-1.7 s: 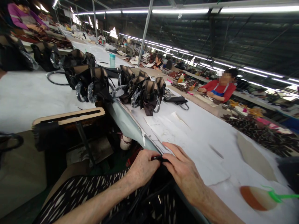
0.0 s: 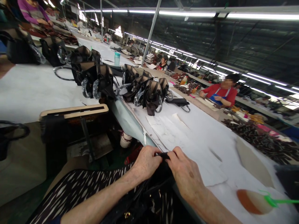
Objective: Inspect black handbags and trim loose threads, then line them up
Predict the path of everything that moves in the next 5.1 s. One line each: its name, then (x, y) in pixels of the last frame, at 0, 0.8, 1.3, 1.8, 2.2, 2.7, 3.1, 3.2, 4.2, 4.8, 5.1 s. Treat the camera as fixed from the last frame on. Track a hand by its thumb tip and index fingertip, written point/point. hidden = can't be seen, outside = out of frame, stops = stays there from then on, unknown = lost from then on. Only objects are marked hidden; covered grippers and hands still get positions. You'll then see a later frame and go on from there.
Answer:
black handbag with wrapped handles: (150, 189) (149, 189) (153, 187) (158, 187) (159, 187) (156, 188) (156, 190) (156, 190) (156, 191) (156, 192) (154, 189)
left hand: (160, 159)/(167, 161) (157, 159)/(164, 161) (159, 158)/(165, 160) (160, 159)/(167, 160) (163, 164)/(170, 167) (162, 168)/(169, 169) (161, 168)/(169, 168) (162, 168)/(168, 168) (165, 159)/(159, 167) (158, 165)/(159, 162) (146, 155)/(152, 156)
right hand: (172, 158)/(169, 161) (168, 163)/(169, 173) (169, 156)/(170, 160) (175, 168)/(176, 165) (186, 163)/(188, 169) (176, 164)/(174, 164) (170, 162)/(172, 167) (169, 162)/(172, 168) (167, 160)/(169, 167) (164, 158)/(164, 163) (161, 153)/(163, 161)

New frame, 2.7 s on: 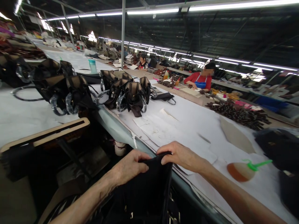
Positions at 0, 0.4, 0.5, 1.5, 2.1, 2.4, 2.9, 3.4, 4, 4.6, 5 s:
left hand: (148, 171)/(157, 169) (148, 171)/(157, 168) (149, 172)/(156, 168) (151, 161)/(147, 170) (145, 168)/(147, 165) (133, 162)/(140, 161) (134, 166)/(141, 159) (133, 163)/(138, 158) (137, 159)/(142, 158) (136, 160)/(141, 157) (136, 160)/(140, 160)
right hand: (163, 163)/(162, 163) (157, 162)/(160, 166) (157, 162)/(161, 167) (155, 160)/(158, 167) (152, 159)/(153, 165) (148, 155)/(152, 162) (149, 153)/(151, 160) (147, 155)/(149, 162) (147, 155)/(147, 161) stops

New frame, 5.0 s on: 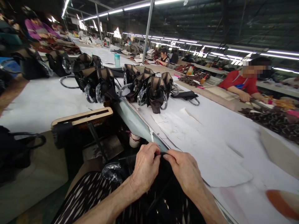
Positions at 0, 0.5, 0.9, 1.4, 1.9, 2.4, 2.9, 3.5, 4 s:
black handbag with wrapped handles: (161, 194) (161, 194) (161, 195) (160, 191) (155, 191) (151, 190) (152, 191) (153, 193) (152, 197)
left hand: (156, 156)/(160, 157) (156, 155)/(160, 145) (157, 157)/(163, 145) (141, 161)/(146, 156) (134, 168)/(137, 171) (132, 168)/(136, 163) (131, 160)/(133, 173) (136, 161)/(134, 174) (136, 161)/(133, 177)
right hand: (167, 153)/(167, 161) (167, 154)/(165, 162) (165, 155)/(164, 161) (167, 153)/(167, 162) (158, 155)/(160, 160) (155, 153)/(161, 162) (153, 155)/(160, 163) (150, 156)/(160, 163) (142, 161)/(149, 170)

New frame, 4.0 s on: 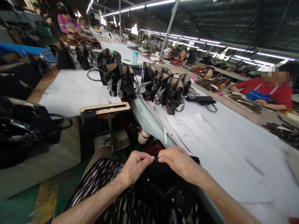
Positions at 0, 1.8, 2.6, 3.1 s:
black handbag with wrapped handles: (171, 192) (155, 157) (183, 164) (189, 163)
left hand: (155, 157)/(151, 170) (144, 136)/(143, 144) (154, 156)/(158, 145) (165, 145)/(161, 146)
right hand: (160, 158)/(167, 167) (160, 188)/(166, 169) (203, 138)/(204, 140) (199, 135)/(197, 136)

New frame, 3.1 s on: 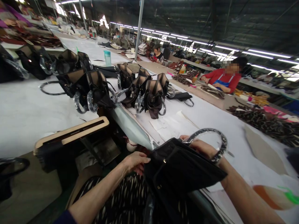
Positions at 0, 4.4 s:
black handbag with wrapped handles: (178, 177) (178, 194)
left hand: (152, 160)/(149, 160) (162, 164)/(167, 170)
right hand: (182, 145)/(181, 145) (206, 205)/(201, 204)

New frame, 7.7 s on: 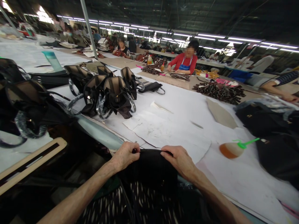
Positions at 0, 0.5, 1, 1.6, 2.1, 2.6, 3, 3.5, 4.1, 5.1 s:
black handbag with wrapped handles: (152, 174) (153, 176) (154, 181) (148, 188) (143, 207) (144, 210) (147, 208) (145, 208) (146, 206) (147, 204)
left hand: (137, 155)/(138, 158) (138, 154)/(139, 155) (139, 154)/(141, 157) (125, 177)/(121, 146) (113, 192)/(123, 181) (125, 181)/(134, 173) (132, 178)/(133, 177) (128, 173)/(131, 175) (129, 174)/(130, 176) (133, 173)/(134, 176)
right hand: (163, 152)/(161, 156) (163, 153)/(162, 157) (150, 152)/(151, 156) (152, 156)/(154, 161) (158, 169)/(163, 176) (157, 173)/(162, 180) (158, 173)/(163, 181) (156, 173)/(160, 181) (157, 173)/(156, 170) (152, 171)/(156, 178)

